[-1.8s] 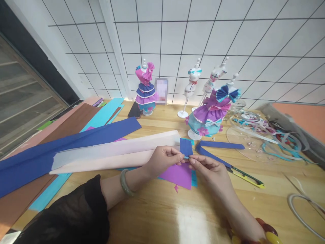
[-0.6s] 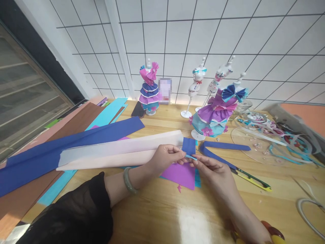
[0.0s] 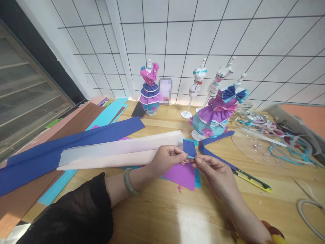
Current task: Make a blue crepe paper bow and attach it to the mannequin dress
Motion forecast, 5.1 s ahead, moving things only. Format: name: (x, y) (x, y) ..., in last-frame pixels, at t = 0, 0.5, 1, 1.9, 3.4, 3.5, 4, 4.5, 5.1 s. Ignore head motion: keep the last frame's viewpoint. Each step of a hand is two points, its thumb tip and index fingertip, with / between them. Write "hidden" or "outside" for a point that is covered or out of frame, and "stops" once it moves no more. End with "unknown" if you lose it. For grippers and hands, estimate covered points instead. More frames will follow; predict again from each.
left hand: (188, 155)/(187, 158) (191, 161)/(191, 156) (190, 160)/(190, 158) (191, 160)/(189, 159) (191, 157)/(191, 158) stops

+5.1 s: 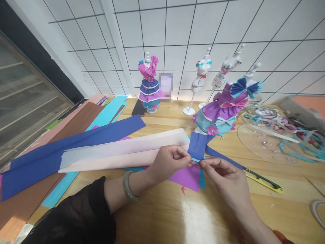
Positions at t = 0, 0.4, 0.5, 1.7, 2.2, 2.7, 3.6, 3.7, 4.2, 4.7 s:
small layered blue and turquoise crepe paper piece: (197, 147) (198, 148) (197, 148) (198, 151) (195, 148) (194, 148) (193, 160) (193, 159) (197, 148) (197, 148)
left hand: (194, 159)/(190, 160) (196, 160)/(190, 159) (195, 161)/(191, 159) (193, 160)/(186, 158) (192, 160)/(194, 154) (194, 161)/(195, 155) (189, 157)/(193, 159) stops
right hand: (201, 163)/(201, 165) (202, 163)/(204, 165) (203, 163)/(204, 164) (202, 163)/(203, 161) (201, 163)/(199, 157) (204, 163)/(198, 160) (202, 163)/(199, 161) (202, 162)/(200, 160) (202, 163)/(201, 159) (202, 162)/(202, 161)

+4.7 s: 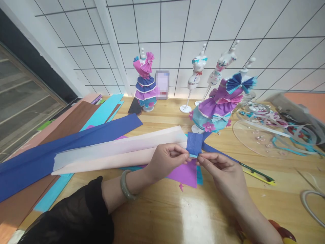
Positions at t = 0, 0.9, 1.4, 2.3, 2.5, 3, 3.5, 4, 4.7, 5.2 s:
left hand: (190, 156)/(189, 156) (191, 161)/(192, 154) (192, 160)/(192, 154) (189, 158)/(192, 155) (189, 158)/(191, 155) (192, 160)/(191, 155) (193, 162)/(194, 154) (192, 161)/(192, 157) stops

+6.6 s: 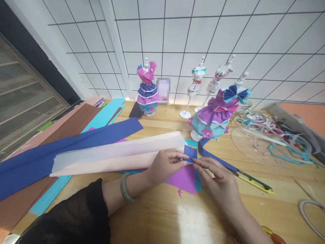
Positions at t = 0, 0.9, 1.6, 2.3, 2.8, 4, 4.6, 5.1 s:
left hand: (190, 165)/(192, 159) (187, 162)/(188, 161) (190, 165)/(188, 162) (191, 169)/(191, 159) (189, 167)/(191, 163) (190, 166)/(187, 164) (191, 167)/(192, 161) (188, 163)/(191, 159)

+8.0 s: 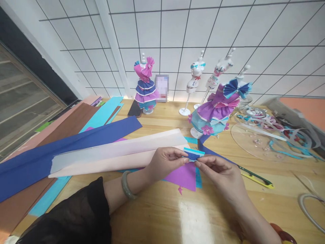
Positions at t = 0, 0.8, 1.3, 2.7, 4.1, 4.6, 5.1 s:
right hand: (197, 164)/(199, 162) (194, 166)/(192, 158) (195, 165)/(192, 160) (195, 165)/(193, 160) (196, 164)/(196, 162) (196, 166)/(194, 157) (195, 165)/(194, 159)

